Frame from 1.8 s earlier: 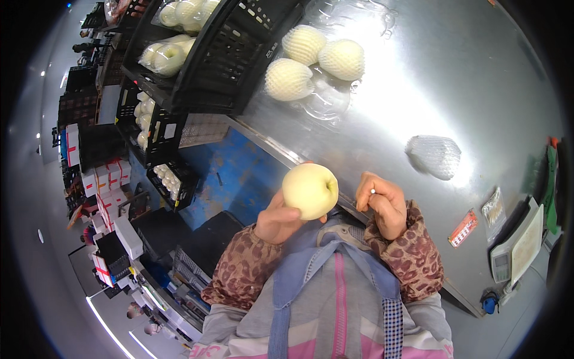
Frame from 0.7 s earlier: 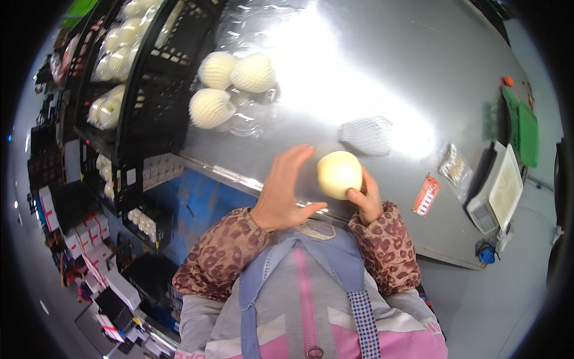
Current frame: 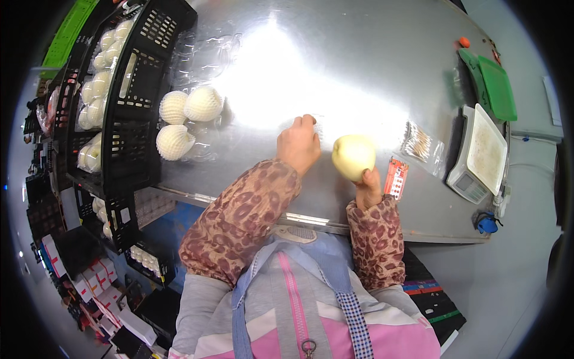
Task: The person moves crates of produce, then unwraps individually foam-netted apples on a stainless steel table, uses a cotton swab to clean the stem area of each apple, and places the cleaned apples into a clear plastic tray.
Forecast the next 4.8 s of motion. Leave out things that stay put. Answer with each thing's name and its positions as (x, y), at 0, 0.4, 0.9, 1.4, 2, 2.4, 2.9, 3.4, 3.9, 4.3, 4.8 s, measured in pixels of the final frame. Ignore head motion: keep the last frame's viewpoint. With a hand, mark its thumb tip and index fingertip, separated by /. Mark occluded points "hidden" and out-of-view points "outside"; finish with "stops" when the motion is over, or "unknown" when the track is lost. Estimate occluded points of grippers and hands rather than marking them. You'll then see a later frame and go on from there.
pale yellow apple: (353, 156) (323, 152) (302, 156) (297, 158) (290, 159) (285, 163) (279, 161) (272, 159) (275, 159) (282, 168) (272, 155)
white foam net sleeve: (316, 131) (300, 148) (284, 145) (290, 137) (292, 151) (285, 158) (276, 157) (274, 153) (277, 154) (282, 165) (272, 155)
left hand: (318, 134)/(311, 123) (297, 148)/(297, 145) (303, 172)/(283, 139) (296, 181)/(275, 142) (296, 181)/(284, 138) (299, 187)/(277, 135) (294, 180)/(268, 138) (289, 177)/(257, 137) (289, 177)/(260, 136) (281, 175)/(284, 150) (270, 158)/(273, 138)
right hand: (364, 170)/(354, 149) (328, 165)/(327, 142) (296, 181)/(318, 136) (302, 180)/(314, 139) (296, 180)/(303, 156) (297, 176)/(297, 154) (306, 154)/(306, 145) (302, 165)/(306, 159) (304, 169)/(311, 163) (299, 197)/(306, 148) (291, 187)/(311, 138)

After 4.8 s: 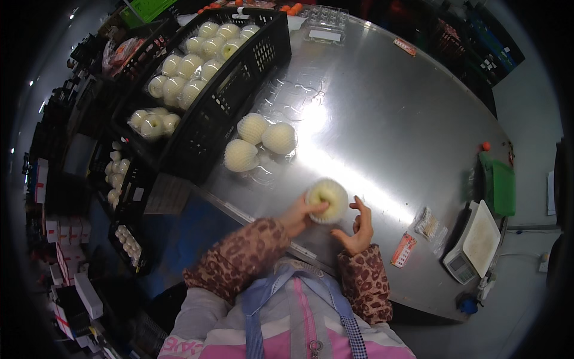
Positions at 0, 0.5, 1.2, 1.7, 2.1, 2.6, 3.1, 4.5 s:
pale yellow apple: (326, 201) (291, 89) (293, 99) stops
white foam net sleeve: (326, 201) (291, 88) (292, 96) stops
pale yellow apple: (240, 155) (240, 155) (240, 155) (248, 153) (240, 161) (283, 192) (297, 208) (283, 237)
white foam net sleeve: (240, 155) (240, 155) (240, 155) (248, 153) (239, 161) (280, 191) (304, 202) (373, 204)
cotton swab: hidden hidden hidden hidden hidden hidden (330, 215) (308, 245)
left hand: (328, 202)/(330, 188) (297, 94)/(283, 80) (261, 129)/(248, 105) (257, 165)/(247, 139) (237, 167)/(239, 141) (265, 192)/(278, 170) (279, 187)/(300, 189) (278, 240)/(287, 215)
right hand: (330, 231)/(356, 199) (348, 232)/(359, 220) (314, 204)/(315, 199) (299, 209)/(300, 204) (293, 210)/(297, 203) (279, 214)/(302, 182) (310, 208)/(310, 204) (305, 244)/(303, 242)

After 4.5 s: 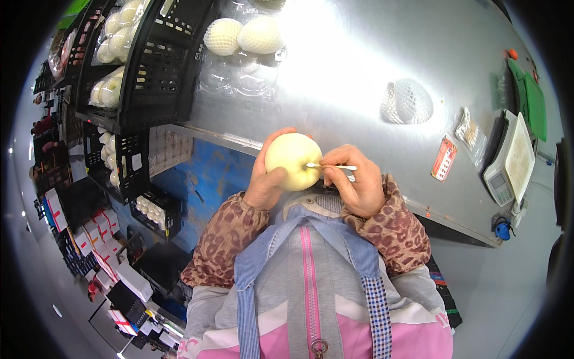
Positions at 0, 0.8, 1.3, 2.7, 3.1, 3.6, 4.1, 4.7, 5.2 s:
pale yellow apple: (293, 162) (301, 173) (273, 171) (297, 186) (295, 190) (296, 191) (290, 181) (315, 159) (323, 151)
cotton swab: (331, 166) (339, 170) (338, 172) (339, 183) (341, 182) (338, 184) (355, 156) hidden hidden
left hand: (287, 168)/(294, 128) (291, 177)/(300, 140) (300, 187)/(252, 146) (282, 188)/(290, 153) (270, 185)/(298, 160) (270, 184)/(298, 161) (255, 189)/(292, 146) (326, 180)/(308, 127) (324, 177)/(324, 130)
right hand: (326, 166)/(323, 163) (328, 171)/(328, 169) (326, 174)/(328, 174) (327, 190)/(327, 182) (326, 190)/(325, 186) (322, 191)/(319, 188) (356, 156)/(337, 153) (325, 170)/(322, 134) (325, 178)/(331, 125)

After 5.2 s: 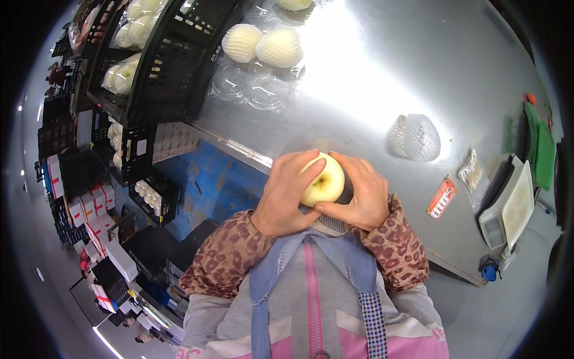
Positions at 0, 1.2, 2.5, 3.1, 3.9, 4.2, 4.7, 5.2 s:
pale yellow apple: (321, 180) (401, 166) (362, 127) (297, 61) (256, 14) stops
white foam net sleeve: (413, 137) (404, 139) (364, 115) (296, 55) (255, 14) stops
foam-netted yellow apple: (280, 48) (280, 48) (280, 48) (280, 48) (280, 48) (293, 54) (291, 72) (309, 105)
left hand: (319, 203)/(324, 162) (387, 150)/(386, 138) (361, 151)/(349, 99) (305, 80)/(279, 42) (283, 48)/(289, 7) (287, 66)/(307, 41) (290, 99)/(298, 52) (306, 128)/(308, 69)
right hand: (319, 204)/(334, 154) (399, 181)/(412, 157) (371, 152)/(385, 137) (331, 99)/(340, 87) (311, 104)/(317, 99) (284, 118)/(299, 119) (314, 125)/(319, 125) (322, 119)/(338, 86)

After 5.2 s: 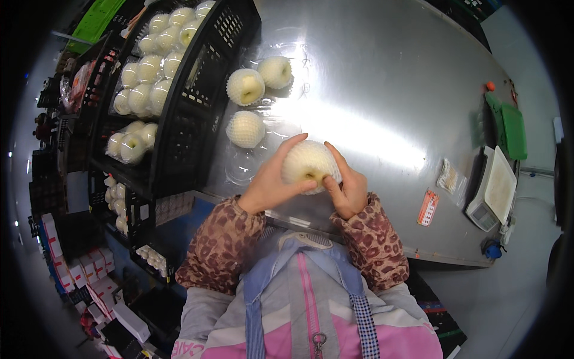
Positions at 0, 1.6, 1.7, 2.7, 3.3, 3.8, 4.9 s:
foam-netted yellow apple: (310, 167) (290, 195) (290, 198) (306, 225) (307, 228) (312, 231) (306, 229)
cotton swab: hidden (332, 239) (332, 240) (328, 218) (327, 221) stops
left hand: (313, 186)/(305, 137) (293, 208)/(289, 167) (293, 211)/(289, 170) (315, 241)/(308, 201) (317, 244)/(311, 207) (318, 248)/(313, 210) (314, 245)/(307, 208)
right hand: (322, 177)/(329, 147) (334, 220)/(319, 223) (334, 225)/(320, 229) (329, 216)/(322, 218) (327, 218)/(324, 223) (326, 218)/(323, 226) (322, 221)/(323, 225)

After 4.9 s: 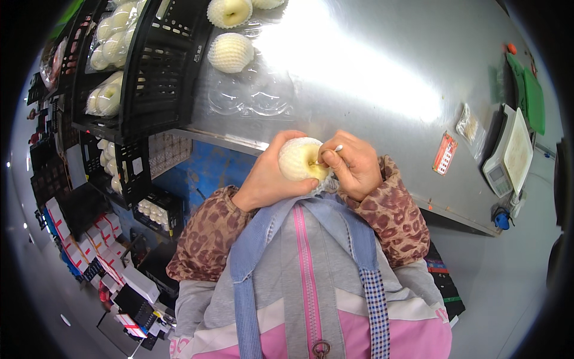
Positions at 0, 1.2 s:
foam-netted yellow apple: (304, 162) (298, 152)
left hand: (313, 183)/(305, 138) (315, 173)/(288, 132)
right hand: (324, 152)/(324, 157) (324, 129)/(324, 142)

